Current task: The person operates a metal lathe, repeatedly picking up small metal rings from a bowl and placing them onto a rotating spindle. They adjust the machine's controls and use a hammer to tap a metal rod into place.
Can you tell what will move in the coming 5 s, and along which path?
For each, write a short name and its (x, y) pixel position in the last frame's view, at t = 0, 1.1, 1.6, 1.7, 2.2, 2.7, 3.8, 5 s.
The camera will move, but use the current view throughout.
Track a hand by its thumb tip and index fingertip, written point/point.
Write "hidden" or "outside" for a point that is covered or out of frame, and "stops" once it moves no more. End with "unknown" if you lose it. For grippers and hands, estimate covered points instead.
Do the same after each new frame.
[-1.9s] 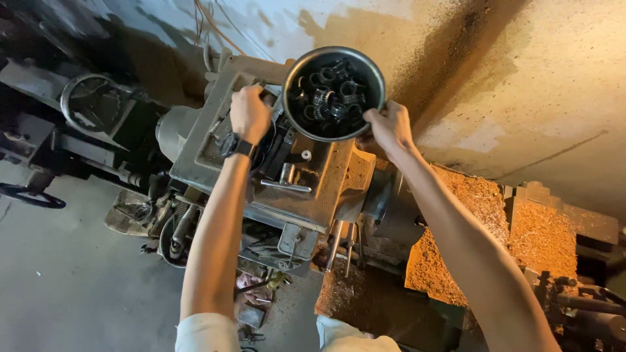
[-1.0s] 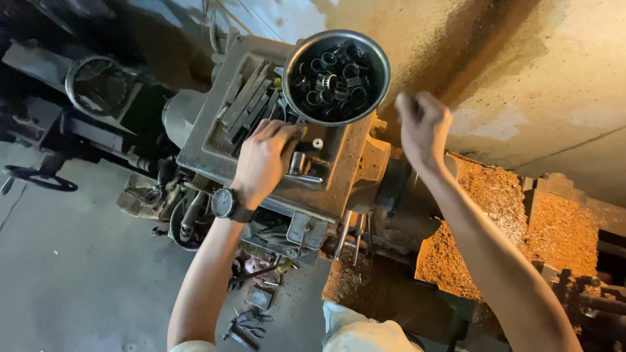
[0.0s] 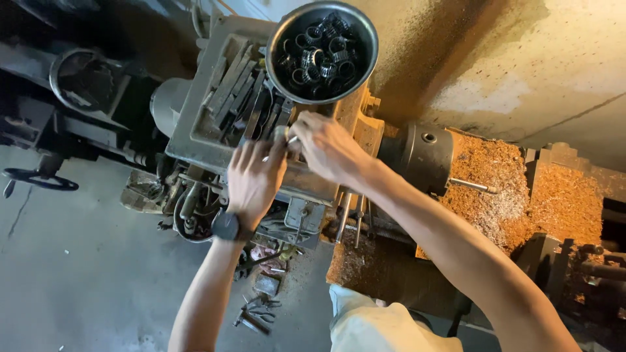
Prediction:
steel tool holder with cross rod: (282, 140) (496, 279) (430, 266) (417, 263) (457, 243) (473, 238) (539, 232) (540, 233)
dark flat metal bar: hidden (524, 287) (543, 242) (534, 257) (534, 257) (541, 253) (539, 264) (539, 264)
left hand: (281, 157)/(280, 137) (483, 283)/(484, 280) (425, 270)/(425, 270) (412, 268)/(412, 269) (456, 257)/(452, 256) (468, 242)/(465, 243) (530, 235)/(524, 233) (529, 237)/(521, 234)
right hand: (298, 147)/(302, 140) (517, 300)/(522, 285) (499, 227)/(553, 240) (502, 219)/(554, 223) (486, 237)/(498, 218) (501, 254)/(538, 256) (535, 327)/(538, 324) outside

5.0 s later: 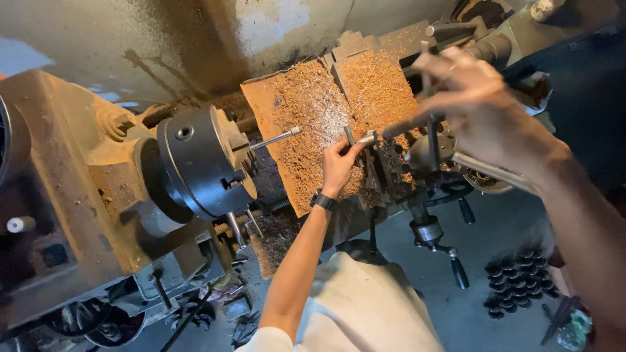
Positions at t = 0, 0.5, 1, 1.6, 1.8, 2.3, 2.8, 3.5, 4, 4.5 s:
steel tool holder with cross rod: (360, 141) (359, 140) (357, 139) (364, 135) (363, 136) (365, 137) (366, 134) (363, 130) (360, 127) (366, 133)
T-handle socket wrench: (424, 118) (431, 119) (438, 121) (379, 96) (412, 114) (423, 113) (435, 116) hidden hidden (433, 122)
left hand: (361, 145)/(357, 145) (359, 146)/(357, 142) (358, 146)/(358, 144) (367, 145)/(365, 141) (366, 144)/(365, 141) (367, 146)/(364, 142) (367, 145)/(363, 140) (370, 142)/(364, 134) (373, 141)/(368, 133) (362, 148)/(363, 144)
right hand: (450, 106)/(426, 109) (404, 180)/(412, 173) (455, 172)/(461, 147) (369, 115)/(352, 83) (392, 79)/(373, 40) (397, 69)/(380, 46) (418, 55)/(409, 45) unknown

